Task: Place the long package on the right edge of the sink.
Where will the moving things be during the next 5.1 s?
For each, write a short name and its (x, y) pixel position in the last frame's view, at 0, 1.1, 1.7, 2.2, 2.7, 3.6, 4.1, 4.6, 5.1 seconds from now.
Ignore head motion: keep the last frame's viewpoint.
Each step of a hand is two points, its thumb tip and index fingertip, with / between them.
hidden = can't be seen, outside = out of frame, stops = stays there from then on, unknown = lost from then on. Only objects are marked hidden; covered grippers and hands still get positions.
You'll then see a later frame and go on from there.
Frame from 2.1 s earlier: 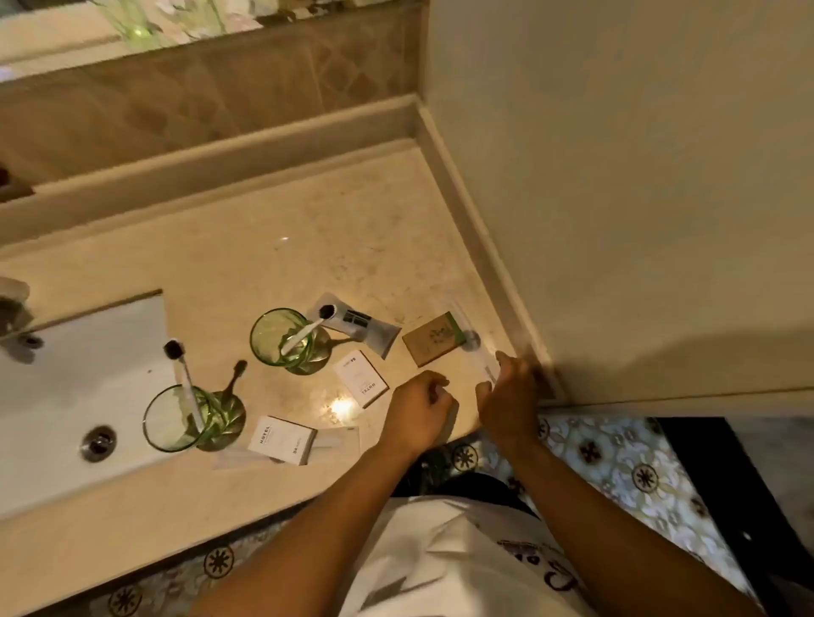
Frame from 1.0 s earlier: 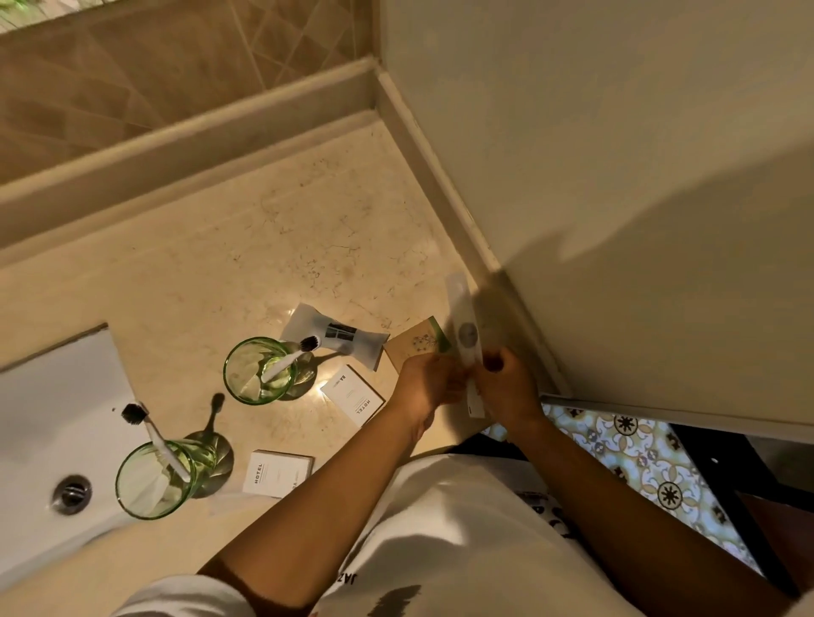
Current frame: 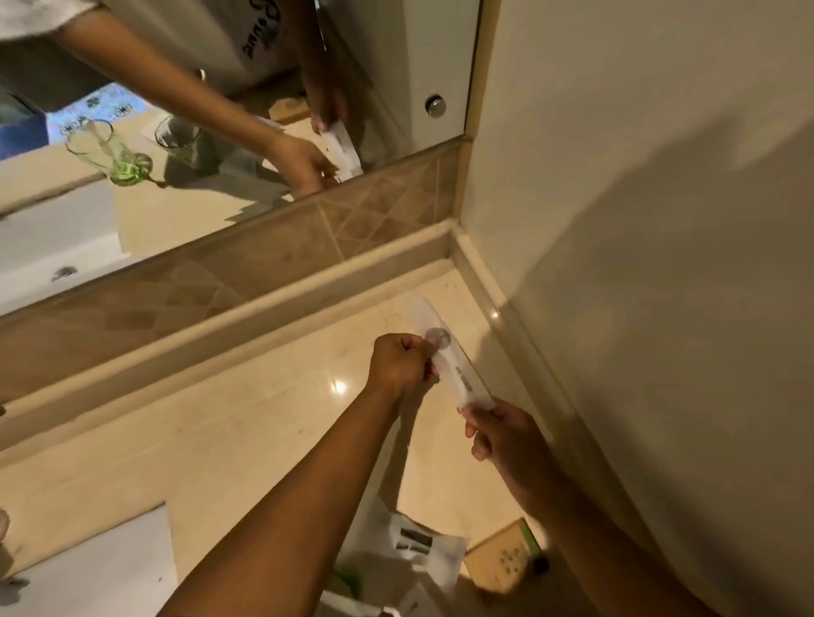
long translucent package with round sticker: (448, 352) (458, 328) (468, 316) stops
left hand: (433, 339)/(436, 356) (432, 329)/(433, 310) (449, 320)/(447, 292) (396, 366)/(387, 344) outside outside outside outside outside
right hand: (464, 405)/(461, 413) (450, 390)/(464, 361) (453, 384)/(467, 358) (452, 424)/(453, 399) (441, 588)/(441, 581) outside outside outside outside

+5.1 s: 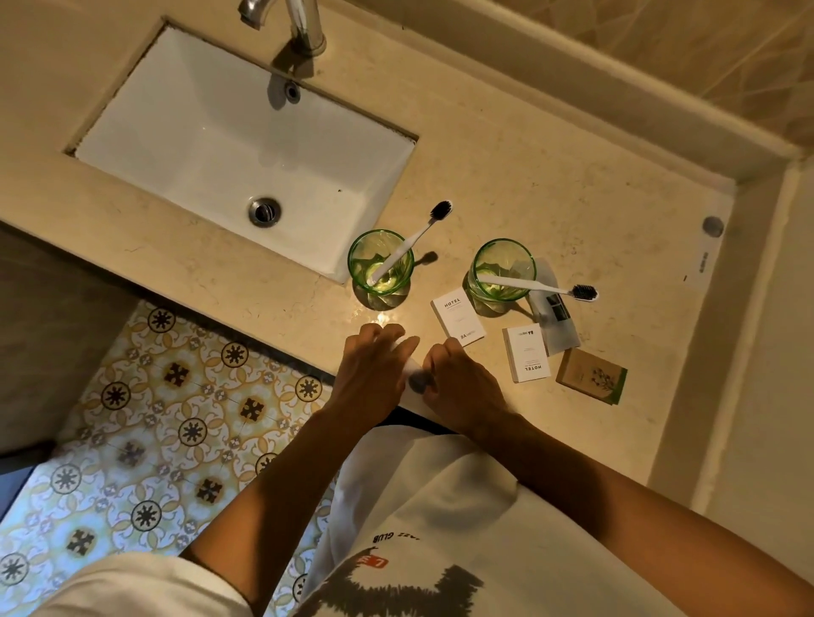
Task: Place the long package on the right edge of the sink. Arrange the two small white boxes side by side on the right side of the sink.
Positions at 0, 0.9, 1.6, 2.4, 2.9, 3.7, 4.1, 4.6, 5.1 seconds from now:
long translucent package with round sticker: (410, 374) (535, 272) (652, 192) (649, 231) (648, 233) (650, 239) (662, 225) stops
left hand: (396, 379)/(404, 349) (502, 286)/(510, 296) (666, 182)/(675, 184) (652, 210)/(647, 204) (655, 220)/(665, 207) (665, 227)/(672, 211) (653, 224)/(653, 209) (572, 186)/(573, 198) (473, 341)/(480, 347)
right hand: (418, 380)/(431, 371) (611, 232)/(633, 197) (680, 211)/(670, 213) (654, 252)/(678, 243) (637, 258)/(658, 246) (641, 261)/(661, 250) (648, 267)/(666, 257) (591, 315)/(586, 309) (550, 342)/(558, 333)

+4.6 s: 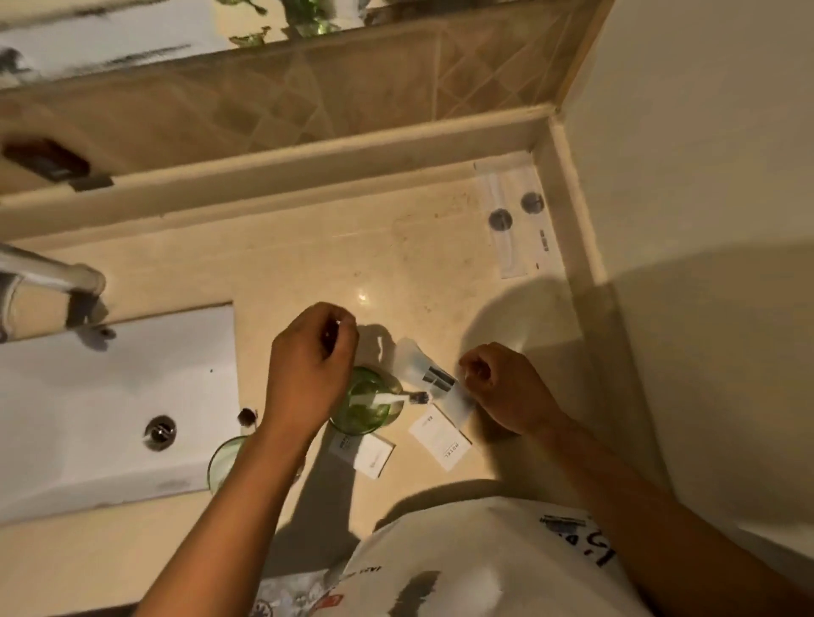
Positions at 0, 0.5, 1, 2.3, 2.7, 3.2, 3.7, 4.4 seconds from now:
small white hotel box: (440, 438) (439, 436) (437, 433) (502, 309) (463, 238) (453, 187) (449, 180) (448, 182)
left hand: (344, 319)/(354, 324) (368, 486)/(377, 489) (428, 474)/(438, 460) (480, 274)/(471, 256) (443, 227)/(437, 213) (434, 187)/(439, 177) (432, 181)/(439, 173) (342, 233)/(359, 234)
right hand: (467, 372)/(462, 366) (445, 427)/(448, 410) (442, 458)/(448, 413) (514, 315)/(514, 285) (460, 243)/(476, 240) (463, 194)/(468, 188) (457, 187)/(465, 185) (469, 292)/(461, 286)

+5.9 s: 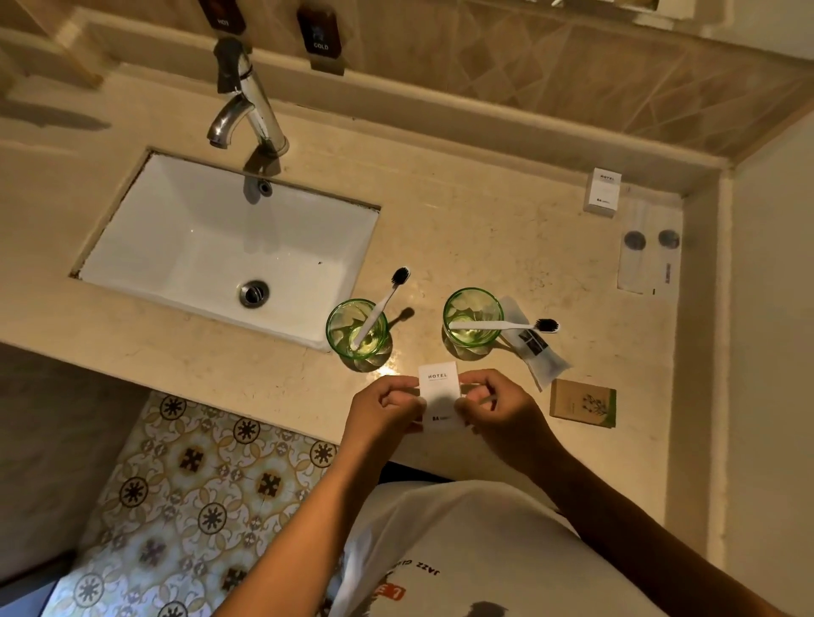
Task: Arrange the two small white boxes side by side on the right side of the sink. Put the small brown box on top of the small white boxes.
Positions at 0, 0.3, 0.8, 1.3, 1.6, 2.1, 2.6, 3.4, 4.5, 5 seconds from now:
small white hotel box: (440, 396) (470, 337) (548, 240) (572, 211) (565, 215) (565, 215) (574, 190) (580, 177) (579, 183) (579, 183)
left hand: (419, 407)/(422, 386) (451, 357)/(451, 324) (534, 245)/(533, 226) (562, 211)/(560, 200) (562, 221)/(559, 204) (561, 232)/(566, 215) (566, 204)/(573, 195) (568, 206)/(584, 167) (452, 343)/(454, 331) (456, 329)/(454, 303)
right hand: (457, 394)/(463, 380) (497, 344)/(500, 321) (584, 255)/(580, 228) (584, 229)/(589, 207) (572, 233)/(583, 215) (606, 220)/(615, 201) (603, 206)/(606, 191) (600, 219)/(613, 192) (517, 339)/(511, 338) (485, 363)/(498, 355)

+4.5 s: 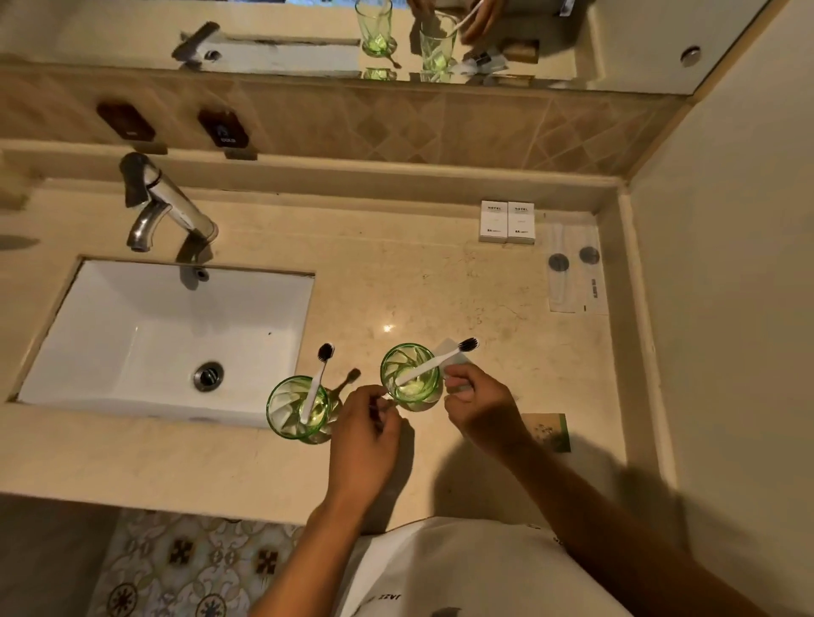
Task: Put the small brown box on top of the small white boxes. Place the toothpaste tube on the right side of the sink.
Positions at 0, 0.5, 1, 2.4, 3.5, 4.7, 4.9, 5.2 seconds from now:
small brown box with green edge: (543, 433) (543, 433) (543, 433) (566, 316) (510, 209) stops
toothpaste tube in white wrapper: (454, 359) (454, 359) (472, 376) (472, 381) (472, 381) (469, 362) (464, 340) (446, 276)
left hand: (389, 406)/(390, 393) (393, 389)/(388, 363) (389, 394)/(379, 403) (545, 323)/(562, 317) (489, 219)/(490, 211) (441, 342)/(432, 341) (435, 322)/(432, 320) (416, 265)/(411, 267)
right hand: (456, 385)/(452, 384) (433, 413)/(444, 403) (467, 401)/(481, 376) (594, 326)/(595, 303) (525, 224)/(534, 204) (473, 369)/(478, 360) (469, 345)/(472, 337) (457, 281)/(455, 275)

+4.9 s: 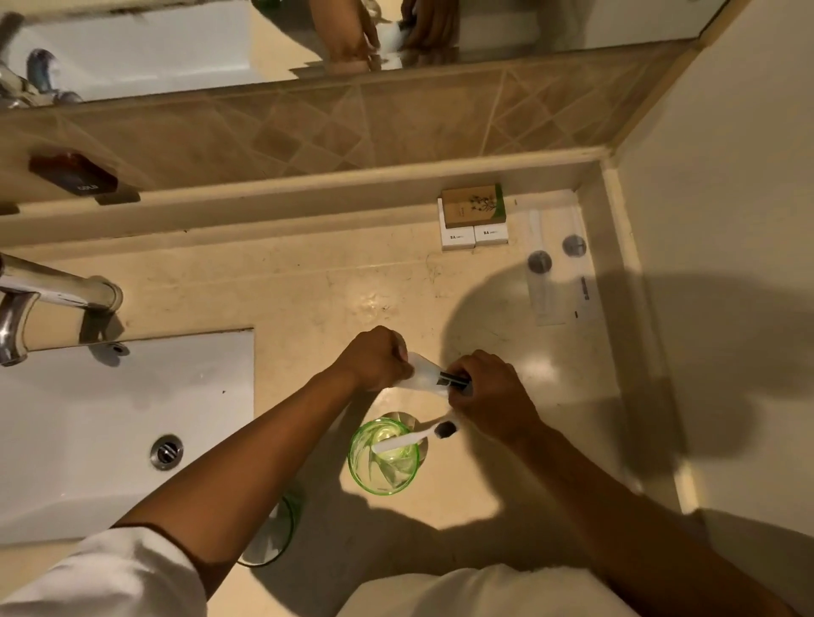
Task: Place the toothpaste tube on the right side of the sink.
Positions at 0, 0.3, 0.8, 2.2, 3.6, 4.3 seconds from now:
toothpaste tube in white wrapper: (443, 379) (409, 306) (398, 291) (409, 263) (401, 251) (406, 243)
left hand: (406, 366)/(402, 366) (371, 301)/(365, 307) (365, 303)/(357, 300) (405, 285)/(403, 249) (399, 284)/(393, 250) (404, 273)/(401, 233)
right hand: (449, 388)/(451, 375) (422, 312)/(420, 303) (416, 290)/(406, 273) (421, 288)/(419, 253) (402, 270)/(403, 244) (414, 259)/(416, 227)

